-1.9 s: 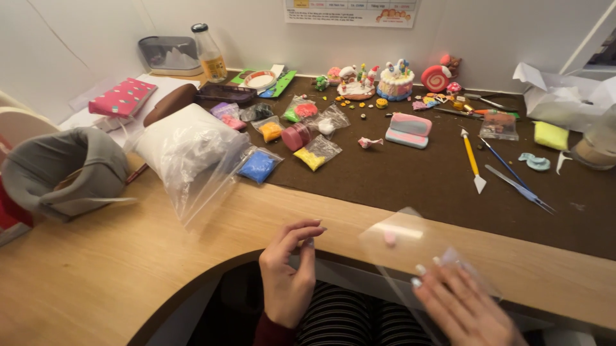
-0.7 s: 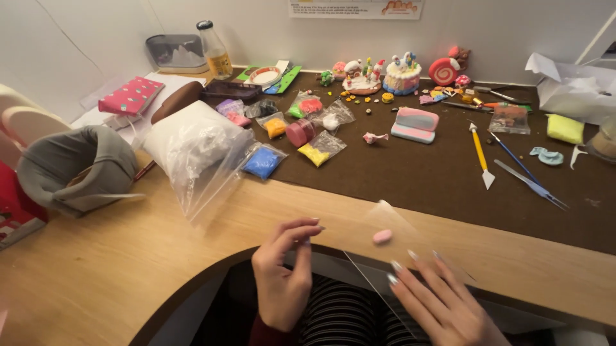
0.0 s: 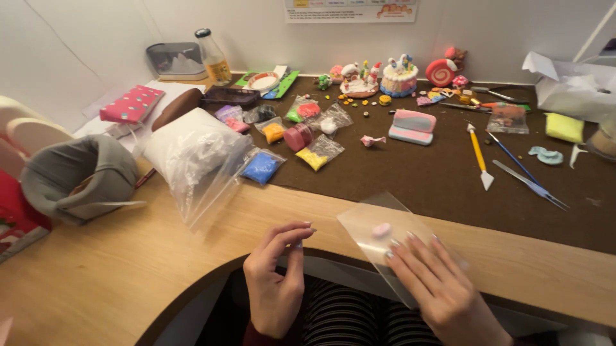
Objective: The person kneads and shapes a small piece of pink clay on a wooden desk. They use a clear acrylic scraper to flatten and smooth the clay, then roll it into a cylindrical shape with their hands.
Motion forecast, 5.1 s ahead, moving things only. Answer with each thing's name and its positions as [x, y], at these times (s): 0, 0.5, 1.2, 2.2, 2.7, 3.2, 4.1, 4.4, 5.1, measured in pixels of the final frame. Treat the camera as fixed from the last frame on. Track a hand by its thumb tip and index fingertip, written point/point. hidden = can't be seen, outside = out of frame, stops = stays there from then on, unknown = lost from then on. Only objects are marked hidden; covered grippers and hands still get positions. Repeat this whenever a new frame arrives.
clear acrylic scraper plate: [402, 248] [415, 247] [447, 238] [539, 250] [537, 255] [536, 250] [402, 235] [374, 226] [395, 231]
pink clay piece: [382, 231] [388, 231] [405, 235] [437, 174] [430, 173] stops
marbled pink and white clay piece: [372, 141] [372, 141] [372, 141] [372, 141] [369, 139] [380, 198] [370, 219] [357, 214] [371, 219]
left hand: [296, 239]/[313, 236] [304, 241]/[320, 237] [336, 245]/[342, 228] [439, 174]/[436, 174] [370, 146]/[369, 132] [369, 199]/[389, 188] [284, 227]/[282, 193] [295, 231]/[300, 201] [296, 233]/[301, 209]
right hand: [432, 280]/[393, 258] [440, 290]/[414, 263] [505, 279]/[465, 256] [569, 336]/[568, 279] [579, 295]/[562, 272] [565, 331]/[556, 279] [427, 278]/[396, 254] [397, 265]/[370, 245] [428, 275]/[394, 249]

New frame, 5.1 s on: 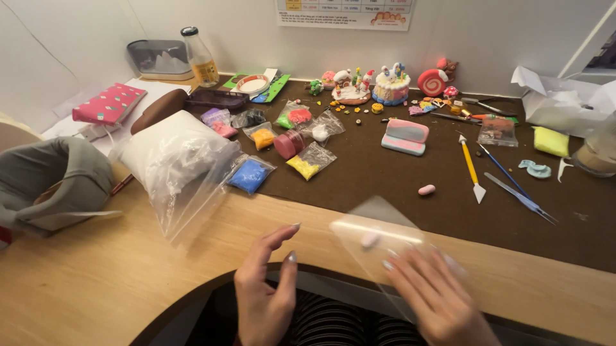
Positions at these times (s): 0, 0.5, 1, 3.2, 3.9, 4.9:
clear acrylic scraper plate: [397, 255] [427, 248] [575, 245] [610, 229] [604, 210] [604, 210]
marbled pink and white clay piece: [371, 239] [366, 237] [380, 236] [390, 145] [405, 151] [420, 154]
yellow sculpting tool with white tips: [470, 166] [470, 166] [470, 166] [470, 166] [473, 164] [471, 193]
left hand: [291, 255]/[297, 229] [342, 257]/[337, 230] [384, 240]/[382, 231] [385, 140]/[392, 147] [406, 155]/[412, 154] [420, 158]/[428, 160]
right hand: [429, 300]/[393, 271] [461, 305]/[428, 273] [600, 334]/[583, 265] outside/[608, 243] [465, 168]/[487, 185] [450, 176]/[443, 174]

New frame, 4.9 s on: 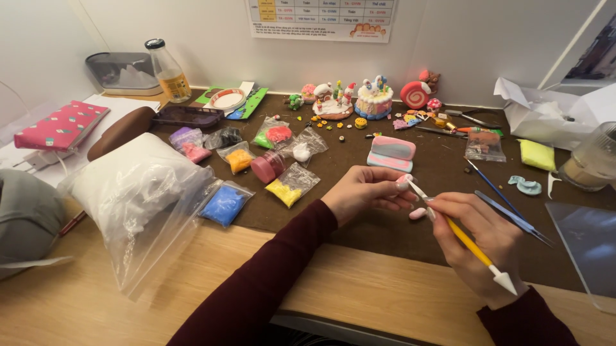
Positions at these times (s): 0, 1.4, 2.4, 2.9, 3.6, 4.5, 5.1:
clear acrylic scraper plate: [587, 250] [587, 250] [587, 250] [587, 250] [587, 250] [587, 250] [601, 253]
pink clay piece: [418, 213] [418, 213] [418, 213] [422, 210] [442, 221] [385, 214] [385, 214]
yellow sculpting tool with white tips: [464, 238] [524, 232] [485, 248] stops
tiny pale pink clay bit: hidden [422, 188] [421, 188] [432, 209] hidden hidden hidden
left hand: [404, 185]/[413, 186] [381, 192]/[382, 191] [391, 197]/[394, 192] [423, 211]/[413, 210] [439, 216]/[432, 211] [397, 270]/[398, 262] [390, 256]/[393, 257]
right hand: [438, 209]/[429, 207] [487, 208]/[480, 204] [422, 189]/[424, 186] [429, 211]/[421, 203] [443, 227]/[445, 218] [546, 255]/[584, 225] [537, 242]/outside

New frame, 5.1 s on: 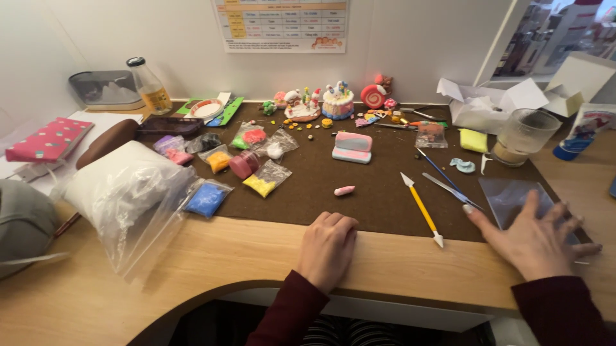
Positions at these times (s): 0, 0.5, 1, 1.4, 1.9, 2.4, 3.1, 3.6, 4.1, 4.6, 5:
clear acrylic scraper plate: [525, 213] [532, 210] [447, 224] [369, 236] [354, 236] [430, 220] [471, 229] [472, 226] stops
marbled pink and white clay piece: hidden [341, 233] [353, 247] [349, 236] [344, 236] [352, 257] [350, 250] [349, 244] [349, 244] [350, 241] [352, 239]
left hand: [352, 229]/[355, 230] [348, 240]/[341, 221] [337, 243]/[339, 217] [269, 243]/[277, 234] [274, 244]/[282, 236] [339, 257]/[338, 235] [360, 226]/[366, 245] [344, 223]/[360, 238] [337, 224]/[359, 235] [363, 238]/[389, 235] [352, 234]/[366, 227]
right hand: [471, 208]/[537, 192] [498, 206]/[569, 181] unknown

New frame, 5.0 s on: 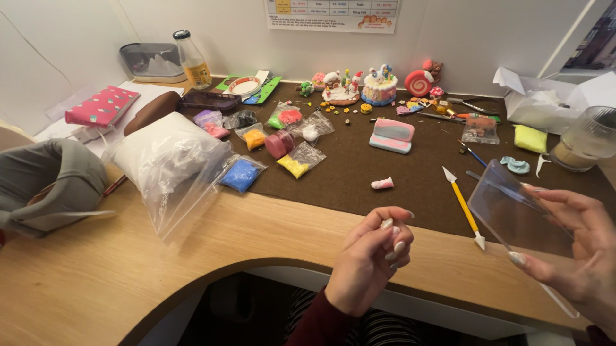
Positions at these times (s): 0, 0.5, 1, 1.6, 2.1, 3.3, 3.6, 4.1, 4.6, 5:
clear acrylic scraper plate: [526, 229] [528, 228] [493, 225] [443, 216] [456, 204] [473, 202] stops
marbled pink and white clay piece: [393, 230] [398, 234] [387, 237] [376, 239] [369, 232] [443, 264] [443, 262] [435, 257] [442, 252] [441, 248]
yellow sculpting tool with white tips: [464, 206] [464, 206] [464, 206] [464, 206] [495, 193] [503, 191] stops
left hand: [391, 225]/[407, 219] [399, 233]/[420, 224] [386, 219]/[394, 248] [385, 235]/[391, 224] [368, 221]/[382, 224] [444, 263]/[438, 230] [444, 262]/[437, 231] [436, 246]/[439, 227] stops
right hand: [516, 261]/[540, 199] [518, 261]/[545, 197] [484, 256]/[505, 192] [425, 224]/[456, 199] [436, 213]/[456, 180] [460, 253]/[434, 258] [461, 250]/[431, 254] [448, 249]/[434, 250] [456, 241]/[431, 257] [451, 241]/[428, 241]

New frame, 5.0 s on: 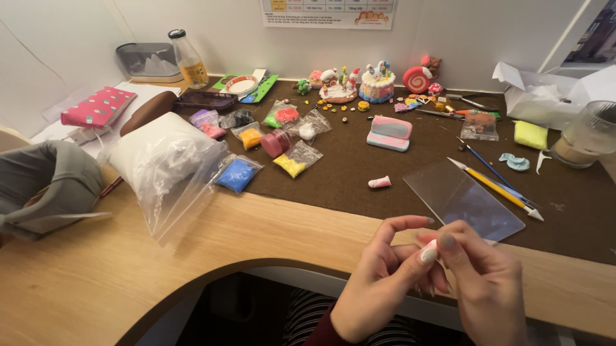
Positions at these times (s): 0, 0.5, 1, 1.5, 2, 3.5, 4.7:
clear acrylic scraper plate: [464, 201] [464, 201] [464, 201] [464, 201] [464, 201] [455, 206] [395, 244]
pink clay piece: [379, 182] [379, 182] [379, 182] [399, 187] [422, 210] [354, 175] [354, 175]
marbled pink and white clay piece: [433, 248] [433, 252] [420, 239] [402, 239] [402, 239] [402, 239] [396, 236]
left hand: [429, 250]/[430, 228] [422, 242]/[434, 231] [393, 217]/[398, 212] [397, 188]/[399, 186] [420, 214]/[427, 213] [328, 188]/[333, 183] [328, 188]/[333, 184]
right hand: [443, 240]/[421, 240] [443, 258]/[428, 240] [420, 248]/[413, 239] [419, 224]/[419, 195] [432, 209]/[419, 204] [447, 230]/[475, 180] [414, 278]/[400, 210]

